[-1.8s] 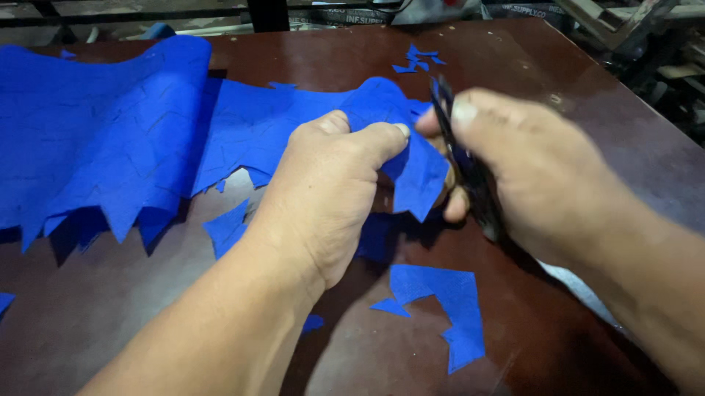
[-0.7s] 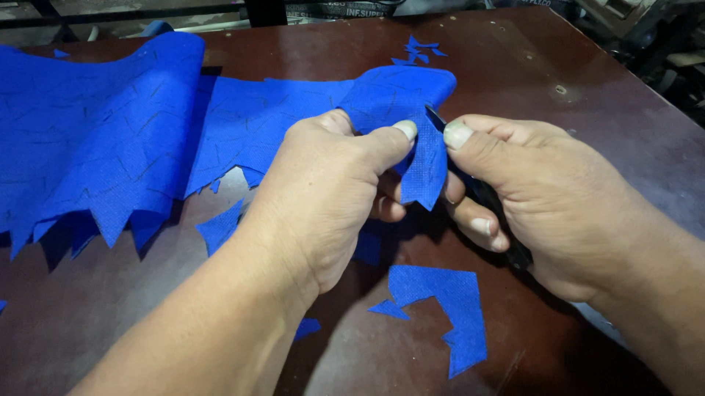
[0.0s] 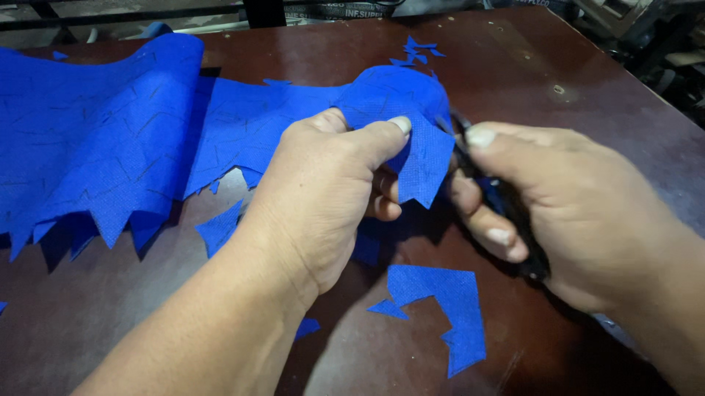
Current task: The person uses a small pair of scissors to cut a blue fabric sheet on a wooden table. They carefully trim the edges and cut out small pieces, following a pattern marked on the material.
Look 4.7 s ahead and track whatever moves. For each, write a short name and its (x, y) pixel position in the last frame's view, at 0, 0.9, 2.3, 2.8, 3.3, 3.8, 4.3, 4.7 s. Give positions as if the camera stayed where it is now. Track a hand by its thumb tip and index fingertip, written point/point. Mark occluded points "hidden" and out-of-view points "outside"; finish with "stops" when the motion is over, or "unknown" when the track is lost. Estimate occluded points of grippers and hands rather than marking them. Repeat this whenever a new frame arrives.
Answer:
small black scissors: (496, 196) (458, 125) (486, 158) (475, 156) (476, 148) (470, 149) (467, 147) (477, 151)
large marked blue fabric sheet: (233, 130) (224, 133) (210, 136) (206, 139) stops
left hand: (409, 124)/(397, 137) (396, 140)/(377, 125) (364, 147)/(363, 159) (365, 148)/(363, 161) (361, 149)/(367, 160) (365, 147)/(353, 156) (369, 145)/(353, 161) (356, 140)/(339, 164)
right hand: (468, 129)/(461, 201) (427, 84)/(394, 96) (434, 125)/(417, 178) (424, 129)/(421, 183) (421, 114)/(414, 173) (414, 119)/(411, 179) (405, 126)/(418, 182) (422, 120)/(420, 185)

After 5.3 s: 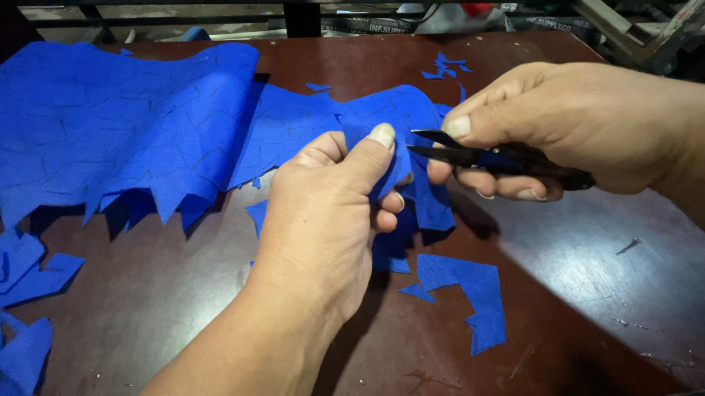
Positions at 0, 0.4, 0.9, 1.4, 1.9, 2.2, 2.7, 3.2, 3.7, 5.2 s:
small black scissors: (498, 161) (487, 152) (491, 148) (495, 143) (498, 150) (487, 150) (495, 143) (491, 145) (483, 146) (461, 153)
left hand: (387, 127)/(374, 158) (410, 133)/(393, 157) (411, 134)/(406, 150) (405, 142)/(385, 177) (410, 151)/(418, 169) (413, 150)/(418, 168) (425, 165)/(389, 183) (417, 172)/(388, 184) (422, 180)/(405, 185) (433, 165)/(393, 198)
right hand: (446, 131)/(443, 188) (430, 129)/(474, 182) (438, 120)/(470, 175) (439, 119)/(472, 171) (438, 129)/(454, 180) (433, 135)/(478, 184) (444, 125)/(461, 175) (440, 131)/(456, 179) (431, 133)/(482, 177) (414, 145)/(468, 183)

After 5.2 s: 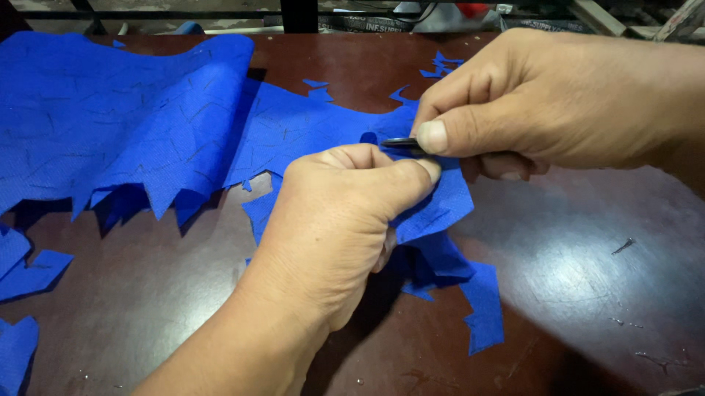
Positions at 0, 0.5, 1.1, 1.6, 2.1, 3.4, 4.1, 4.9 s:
small black scissors: (463, 151) (497, 142) (502, 146) (469, 148) (483, 149) (497, 148) (509, 184) (477, 194)
small pointed blue fabric piece: hidden hidden hidden hidden hidden (426, 178) (413, 133) (407, 122)
left hand: (435, 163)/(395, 196) (425, 149)/(382, 189) (421, 147)/(384, 190) (431, 158)/(388, 195) (430, 155)/(388, 192) (418, 140)/(385, 184) (403, 149)/(400, 149) (393, 117)/(385, 135)
right hand: (415, 143)/(469, 181) (437, 118)/(480, 175) (442, 124)/(484, 181) (415, 138)/(464, 183) (424, 125)/(482, 174) (446, 110)/(481, 175) (494, 114)/(456, 140) (466, 137)/(429, 150)

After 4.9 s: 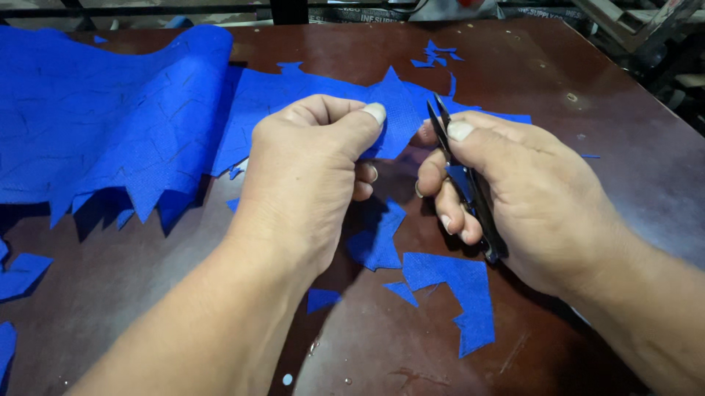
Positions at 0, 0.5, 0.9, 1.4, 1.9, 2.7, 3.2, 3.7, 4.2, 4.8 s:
small black scissors: (466, 185) (459, 189) (459, 189) (459, 188) (457, 188) (469, 187) (475, 155) (465, 187) (459, 186) (466, 185)
small pointed blue fabric piece: (392, 112) (401, 122) (405, 127) (406, 129) (411, 139) (419, 150) (417, 159) (392, 119) (404, 125) (413, 133)
left hand: (378, 107)/(370, 126) (386, 116)/(380, 133) (392, 119)/(385, 138) (396, 121)/(385, 142) (398, 128)/(396, 146) (410, 133)/(399, 147) (406, 145)/(407, 123) (390, 117)/(367, 137) (406, 122)/(393, 142) (403, 145)/(407, 152)
right hand: (453, 126)/(417, 140) (436, 136)/(434, 192) (436, 135)/(435, 179) (435, 136)/(435, 185) (435, 135)/(437, 184) (441, 129)/(437, 160) (432, 156)/(432, 143) (451, 128)/(419, 151) (440, 129)/(437, 171) (443, 125)/(443, 161)

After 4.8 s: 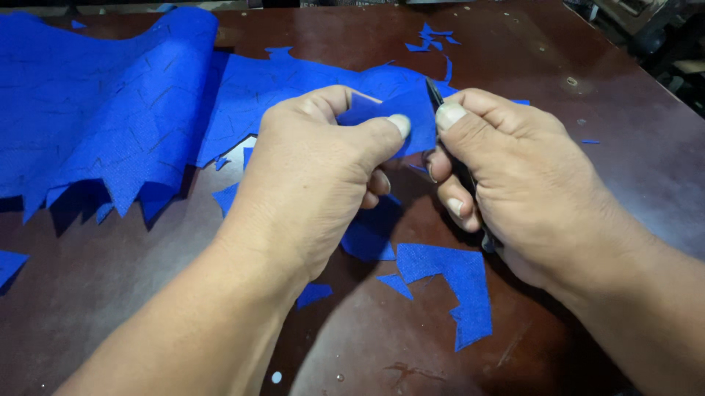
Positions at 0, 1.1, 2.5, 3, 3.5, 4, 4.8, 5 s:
small black scissors: (462, 172) (451, 180) (447, 180) (457, 177) (446, 183) stops
small pointed blue fabric piece: (405, 117) (364, 83) (384, 94) (368, 92) (382, 99) (386, 95) (391, 101) (395, 103)
left hand: (395, 129)/(399, 137) (357, 86)/(347, 98) (379, 99)/(374, 115) (355, 121)/(367, 96) (359, 99)/(362, 93) (360, 98)/(363, 110) (370, 99)/(367, 111) (374, 101)/(369, 111)
right hand: (437, 108)/(438, 146) (430, 125)/(393, 151) (421, 124)/(405, 162) (444, 115)/(406, 146) (422, 126)/(391, 165) (418, 125)/(393, 166) (413, 131)/(397, 169) (413, 132)/(398, 168)

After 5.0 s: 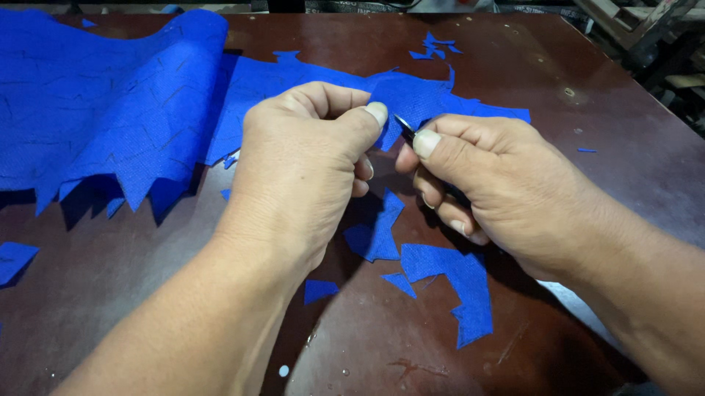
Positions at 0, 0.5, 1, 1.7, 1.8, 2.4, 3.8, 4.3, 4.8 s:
small black scissors: (445, 185) (447, 184) (448, 183) (446, 179) (451, 183) (453, 181) (481, 145) (472, 147) (459, 182)
small pointed blue fabric piece: (403, 108) (400, 101) (394, 98) (393, 94) (395, 88) (394, 89) (426, 114) (422, 112) (390, 79)
left hand: (383, 105)/(378, 115) (379, 104)/(379, 113) (371, 100)/(369, 107) (372, 100)/(362, 101) (383, 106)/(368, 106) (397, 116)/(370, 124) (422, 134)/(398, 139) (410, 122)/(401, 124) (386, 99)/(378, 106)
right hand: (419, 136)/(404, 171) (421, 132)/(402, 169) (424, 131)/(403, 166) (424, 128)/(402, 168) (427, 126)/(413, 172) (433, 126)/(432, 178) (431, 129)/(434, 123) (421, 139)/(427, 127) (445, 123)/(425, 161)

